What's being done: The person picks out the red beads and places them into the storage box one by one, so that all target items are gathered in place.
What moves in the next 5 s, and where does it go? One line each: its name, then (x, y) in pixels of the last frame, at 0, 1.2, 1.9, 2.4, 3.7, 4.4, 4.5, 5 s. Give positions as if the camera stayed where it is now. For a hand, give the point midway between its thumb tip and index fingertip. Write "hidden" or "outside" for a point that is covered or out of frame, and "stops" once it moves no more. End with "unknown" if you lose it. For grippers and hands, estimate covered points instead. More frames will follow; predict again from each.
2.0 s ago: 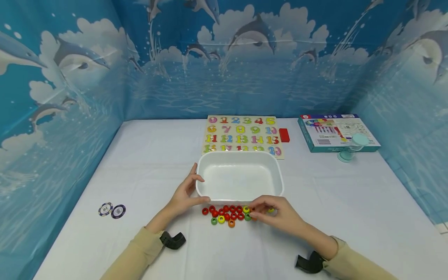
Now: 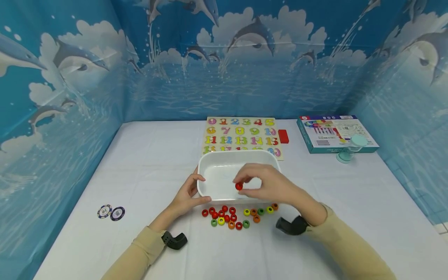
red bead: (239, 186) (214, 170) stops
red bead: (239, 226) (239, 226) (239, 226) (236, 226) (224, 159) (219, 170) stops
right hand: (242, 189) (219, 170) (242, 214) (245, 227) (230, 160) (225, 170) (224, 170) (234, 159)

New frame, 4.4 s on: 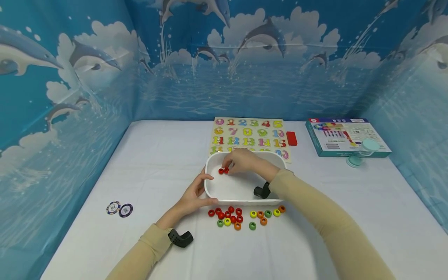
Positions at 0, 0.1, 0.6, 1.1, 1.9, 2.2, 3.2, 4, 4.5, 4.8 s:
red bead: (239, 219) (239, 219) (239, 219) (239, 219) (240, 220) (242, 219) (236, 161) (233, 170) stops
right hand: (232, 171) (231, 171) (242, 160) (250, 218) (246, 222) (246, 220) (242, 163) (238, 171) (244, 173) (247, 209)

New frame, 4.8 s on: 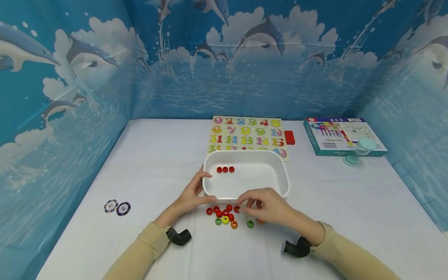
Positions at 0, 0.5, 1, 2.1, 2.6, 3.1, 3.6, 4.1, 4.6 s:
red bead: (237, 208) (237, 209) (239, 212) (237, 165) (237, 169) stops
right hand: (246, 207) (243, 211) (244, 214) (241, 165) (241, 170) (241, 167) (240, 198) (236, 220) (236, 217)

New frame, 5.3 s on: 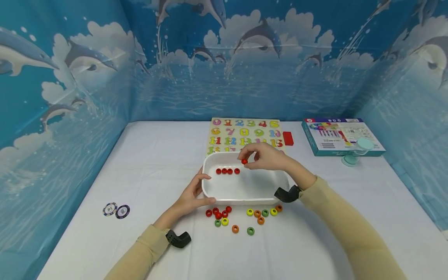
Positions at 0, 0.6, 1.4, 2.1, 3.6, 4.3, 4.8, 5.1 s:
red bead: (244, 161) (244, 168) (242, 172) stops
red bead: (228, 209) (228, 209) (228, 209) (228, 209) (227, 163) (217, 181) stops
right hand: (249, 164) (247, 169) (245, 163) (231, 217) (231, 166) (221, 179) (232, 171) (238, 204)

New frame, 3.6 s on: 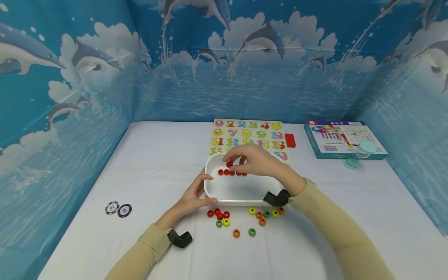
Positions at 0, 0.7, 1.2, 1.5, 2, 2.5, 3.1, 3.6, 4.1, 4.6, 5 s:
red bead: (230, 163) (219, 181) stops
red bead: (226, 215) (226, 215) (226, 215) (226, 215) (226, 215) (227, 216) (232, 219) (226, 174) (226, 178) (226, 182) (226, 181)
right hand: (234, 167) (224, 179) (235, 172) (241, 204) (233, 220) (232, 219) (238, 222) (231, 176) (230, 178) (229, 177) (231, 185)

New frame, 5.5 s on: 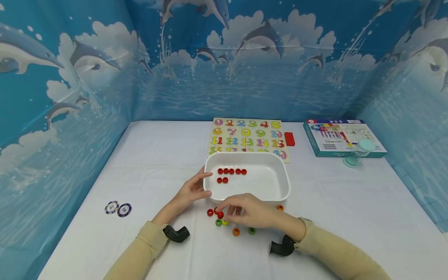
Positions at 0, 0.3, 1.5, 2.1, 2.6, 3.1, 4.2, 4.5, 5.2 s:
red bead: (220, 215) (221, 215) (220, 214) (221, 215) (221, 212) (232, 173) (232, 178) stops
right hand: (228, 215) (224, 216) (223, 214) (224, 215) (226, 212) (238, 174) (232, 190) (224, 212) (223, 213)

